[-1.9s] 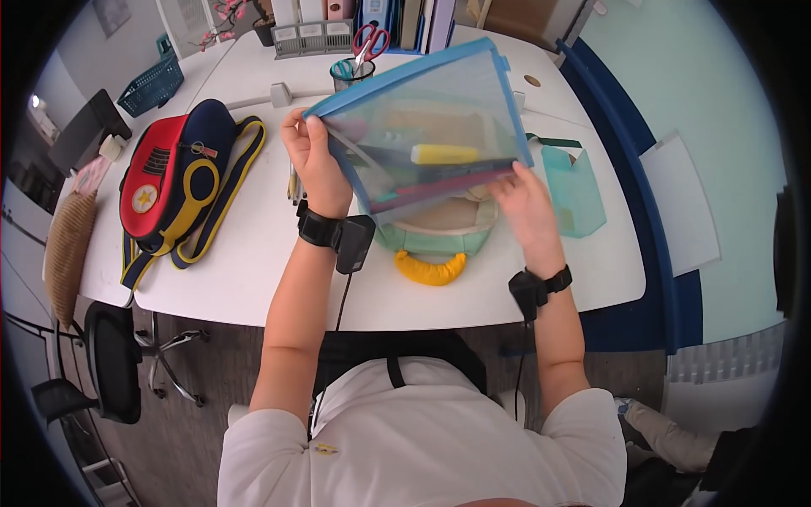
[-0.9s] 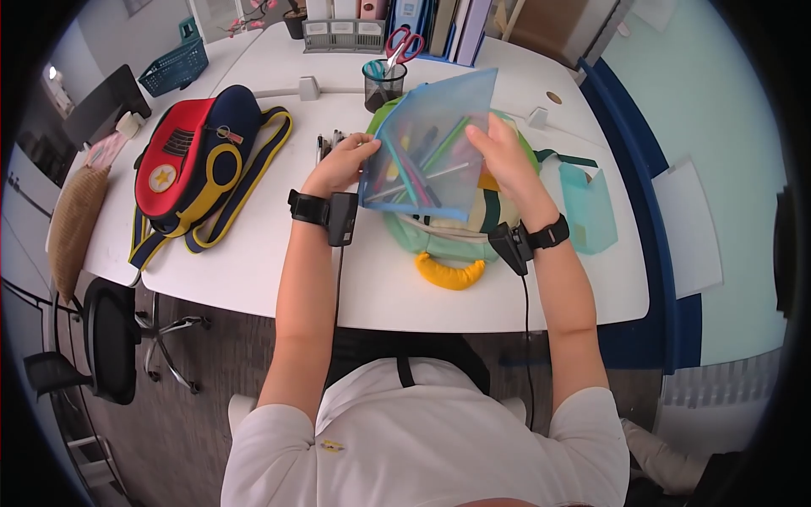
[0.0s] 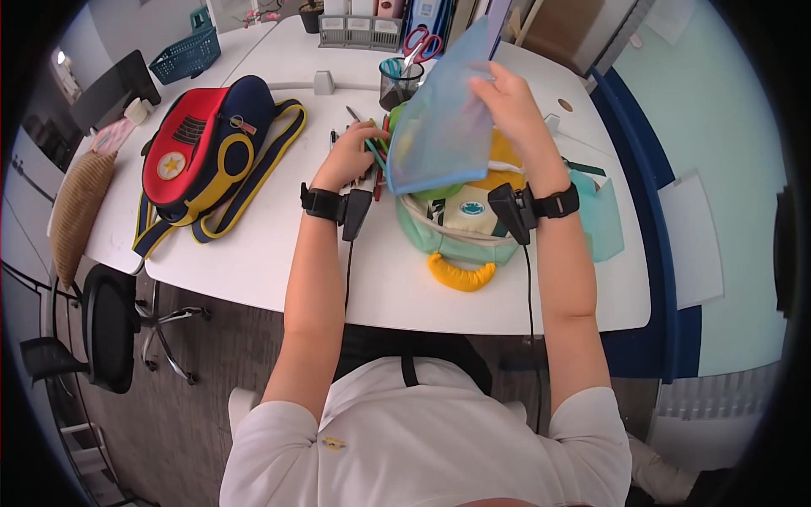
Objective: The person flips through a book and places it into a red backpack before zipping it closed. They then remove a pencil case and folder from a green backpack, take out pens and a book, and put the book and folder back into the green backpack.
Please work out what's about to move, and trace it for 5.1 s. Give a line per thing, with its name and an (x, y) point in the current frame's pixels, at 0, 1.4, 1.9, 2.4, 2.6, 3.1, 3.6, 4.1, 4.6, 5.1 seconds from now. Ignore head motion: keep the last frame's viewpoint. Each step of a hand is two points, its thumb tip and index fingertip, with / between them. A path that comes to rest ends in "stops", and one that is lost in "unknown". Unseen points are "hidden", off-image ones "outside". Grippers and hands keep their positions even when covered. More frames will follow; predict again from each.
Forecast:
blue mesh zip pouch: (441, 124) (526, 157) (563, 183) (621, 196) (618, 199) (593, 202) (602, 210) stops
yellow highlighter: hidden (402, 149) (384, 138) (367, 129) (362, 134) (342, 150) stops
black marker: hidden (413, 149) (416, 144) (362, 121) (350, 122) (314, 175) (269, 255) hidden hidden hidden
bunch of colored pens: (376, 155) (355, 161) stops
left hand: (377, 149)/(387, 129) (359, 136)/(357, 116) (404, 162)/(399, 135) (359, 144)/(355, 121) (362, 147)/(355, 125) (402, 164)/(403, 152) (440, 216)/(453, 167) (241, 253)/(206, 250) (254, 270)/(222, 253) (256, 254)/(232, 232)
right hand: (472, 80)/(464, 71) (574, 131)/(563, 116) (609, 171)/(604, 155) (656, 186)/(658, 170) (651, 187)/(652, 170) (624, 201)/(626, 194) (631, 210)/(644, 199) (608, 227)/(616, 190) (533, 230)/(530, 187) (508, 246)/(501, 201)

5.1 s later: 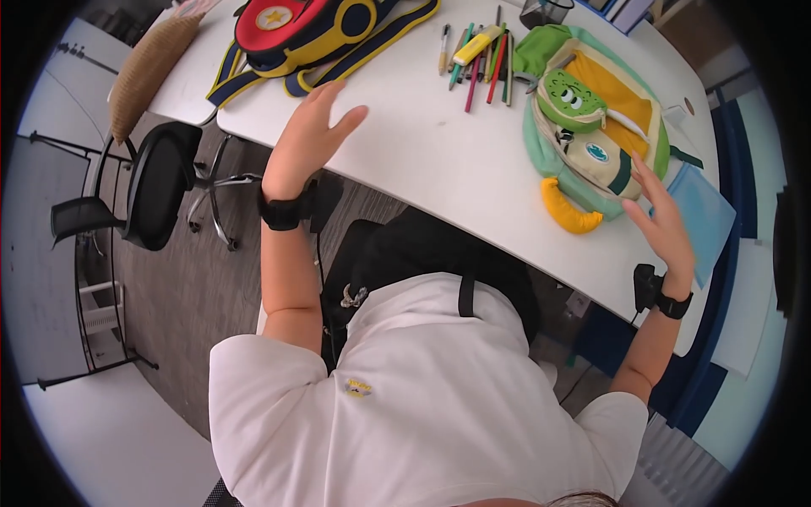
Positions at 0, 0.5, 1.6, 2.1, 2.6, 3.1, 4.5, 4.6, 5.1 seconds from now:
green and yellow backpack: (596, 124) (602, 123) (612, 118) (612, 118) (651, 152) (673, 176) (723, 196) stops
worn white book: hidden hidden (595, 105) (596, 98) (637, 146) (671, 201) (616, 95) (600, 105) (592, 116)
white book with torn spine: hidden hidden hidden hidden hidden hidden (610, 144) (593, 155) (580, 167)
clear plastic book cover: hidden hidden hidden hidden hidden hidden (614, 94) (598, 104) (590, 115)
left hand: (365, 109)/(340, 83) (583, 154)/(588, 131) (652, 44)/(649, 40) (646, 60)/(647, 53) (637, 125)/(645, 70) (648, 168)/(650, 131) (597, 91)/(596, 77) (586, 95)/(582, 83) (576, 110)/(560, 69)
right hand: (629, 203)/(634, 157) (610, 184)/(616, 170) (618, 145)/(609, 111) (617, 131)/(610, 102) (685, 148)/(686, 129) (694, 222)/(692, 199) (637, 153)/(635, 123) (615, 162)/(616, 136) (618, 134)/(630, 138)

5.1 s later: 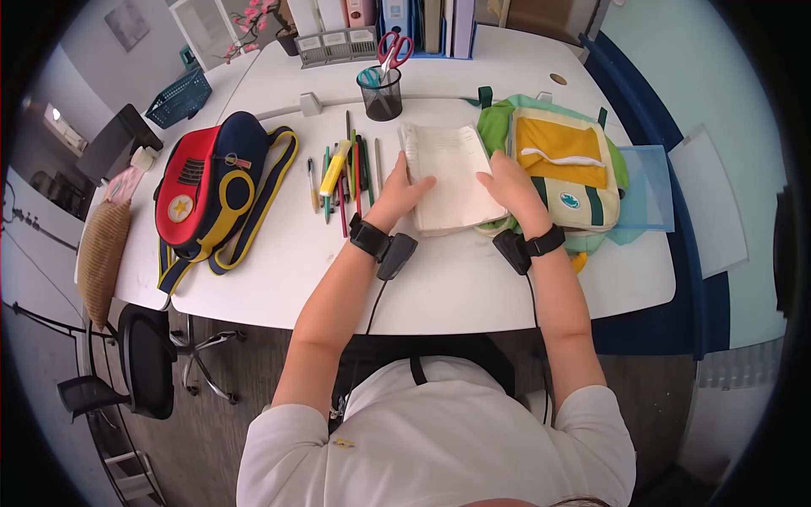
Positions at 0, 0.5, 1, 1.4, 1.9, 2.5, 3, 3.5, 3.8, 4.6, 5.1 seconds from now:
worn white book: (450, 175) (478, 170) (471, 177) (470, 181) (469, 182) (472, 182) (470, 184) (468, 185) (469, 185) (472, 180) (465, 159)
white book with torn spine: (456, 229) (485, 227) stops
clear plastic book cover: (447, 175) (472, 170) (393, 167) (382, 170) (382, 171) (377, 175) (372, 179) (372, 181) (374, 182) (384, 180) (385, 170)
left hand: (431, 181)/(406, 150) (448, 184)/(432, 157) (374, 152)/(381, 161) (359, 154)/(369, 161) (357, 155)/(368, 160) (368, 166)/(366, 150) (347, 180)/(338, 154) (351, 182)/(336, 148) (347, 183)/(330, 152) (446, 193)/(434, 171) (440, 182)/(430, 156)
right hand: (481, 174)/(495, 168) (503, 157)/(507, 159) (423, 222)/(416, 181) (429, 236)/(416, 186) (441, 232)/(425, 180) (448, 210)/(430, 176) (475, 205)/(474, 168) (476, 199)/(473, 199) (488, 196)/(485, 199) (496, 187)/(514, 153) (502, 160)/(511, 146)

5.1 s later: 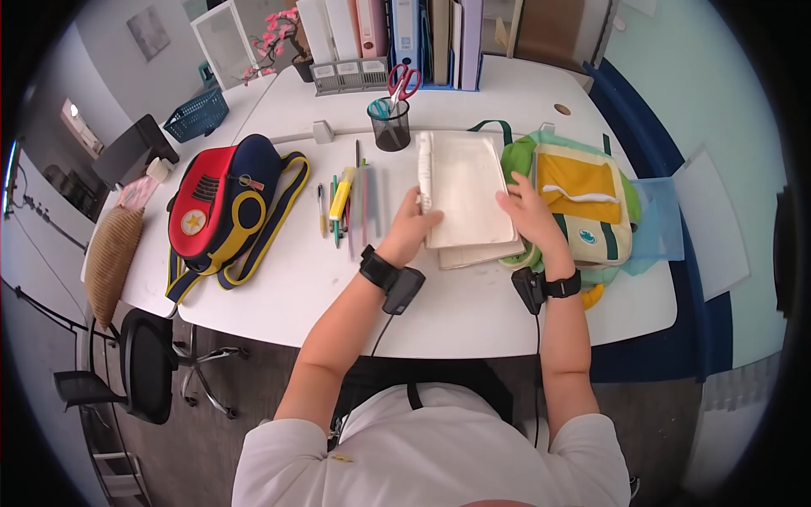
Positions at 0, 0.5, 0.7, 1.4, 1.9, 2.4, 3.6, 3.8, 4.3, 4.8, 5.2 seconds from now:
worn white book: (465, 190) (454, 158) (456, 158) (386, 176) (375, 197) stops
white book with torn spine: (479, 255) (479, 255) (479, 255) (479, 255) (486, 216) (473, 206) (465, 210) (464, 210) (466, 207) (472, 205) (473, 204)
clear plastic book cover: (390, 199) (374, 173) (513, 150) (621, 180) (604, 193) stops
clear plastic book cover: hidden hidden hidden (467, 216) (468, 216) (462, 205) (384, 197) stops
left hand: (442, 212)/(433, 186) (426, 193)/(415, 162) (421, 193)/(412, 163) (345, 194)/(343, 179) (332, 205)/(320, 183) (459, 239)/(452, 216) (357, 177)/(365, 182) (361, 179)/(368, 184) (360, 183)/(357, 193) (360, 188)/(358, 203) (351, 194)/(346, 184)
right hand: (501, 191)/(512, 177) (510, 179)/(494, 184) (531, 171)/(517, 179) (622, 197)/(623, 182) (503, 225)/(521, 215) (494, 211)/(501, 207) (432, 257)/(425, 208) (428, 252)/(421, 206) (430, 247)/(421, 208) (445, 232)/(435, 200) (488, 209)/(501, 177)

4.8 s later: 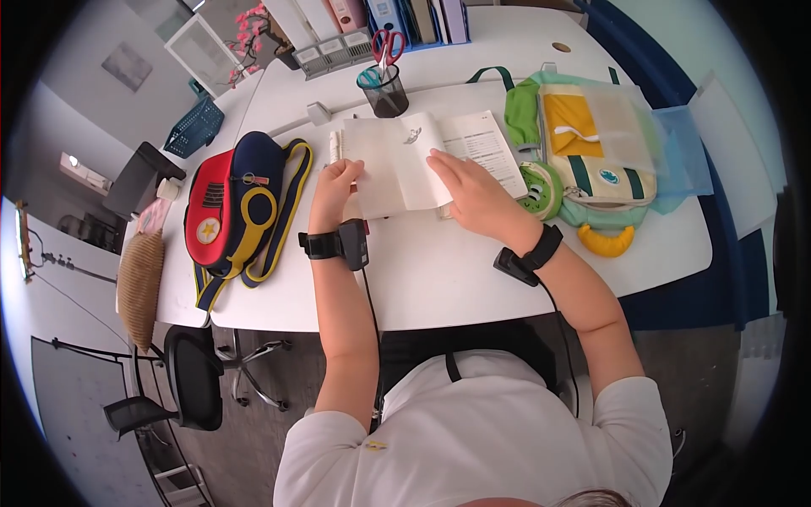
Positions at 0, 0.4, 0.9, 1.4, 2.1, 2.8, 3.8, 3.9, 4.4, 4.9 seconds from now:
white book with torn spine: (475, 157) (469, 157) (467, 161) (459, 144) (447, 129) (449, 131) (412, 157) (423, 156) (441, 159) (438, 155)
clear plastic book cover: (379, 167) (385, 169) (388, 167) (380, 163) (372, 164) (374, 156) (581, 105) (560, 106) (552, 115) (532, 107)
left hand: (360, 162)/(361, 177) (354, 169)/(347, 160) (453, 179)/(445, 159) (430, 164)/(428, 151) (414, 154)/(400, 130) (412, 153)/(408, 127) (381, 159)/(381, 142) (392, 158)/(394, 141) (410, 161)/(396, 145) (364, 155)/(358, 136)
right hand: (456, 191)/(438, 159) (497, 160)/(505, 124) (495, 172)/(504, 135) (504, 142)/(499, 112) (506, 129)/(485, 123) (513, 125)/(503, 129) (622, 123)/(624, 98) (579, 122)/(586, 93) (547, 168)/(554, 118) (562, 146)/(557, 132)

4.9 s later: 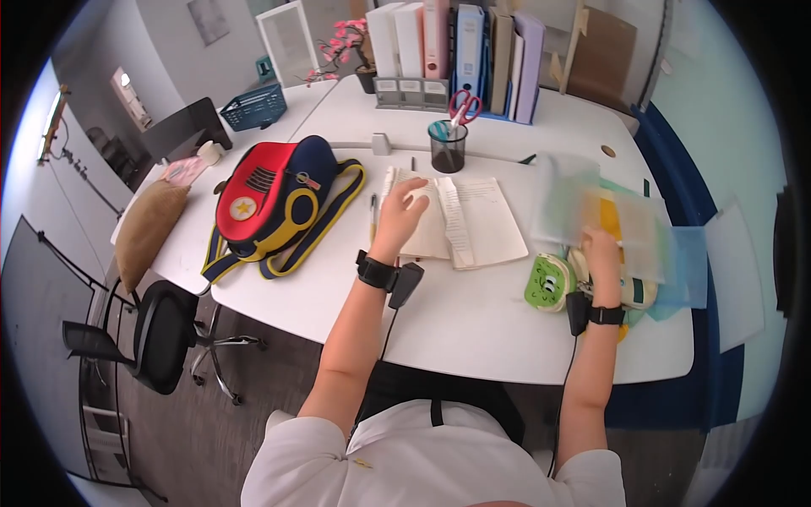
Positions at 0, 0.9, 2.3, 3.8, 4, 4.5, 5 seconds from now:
red and navy backpack: (275, 196) (269, 198) (255, 198) (271, 216) (270, 217) (267, 215) (275, 207)
clear plastic book cover: (573, 203) (613, 206) (582, 224) stops
stack of pale books: hidden hidden hidden (296, 209) (289, 212) (263, 193) (245, 198)
left hand: (423, 199)/(422, 181) (293, 195)/(289, 167) (238, 264)/(235, 269) (280, 220)/(273, 207) (277, 219)/(273, 198) (231, 190)/(244, 181) (210, 208)/(230, 200)
right hand: (586, 243)/(586, 229) (646, 236)/(650, 222) (268, 221)/(266, 219) (288, 162)/(292, 165) (285, 167)/(291, 170) (297, 208)/(292, 155) (302, 244)/(279, 220)

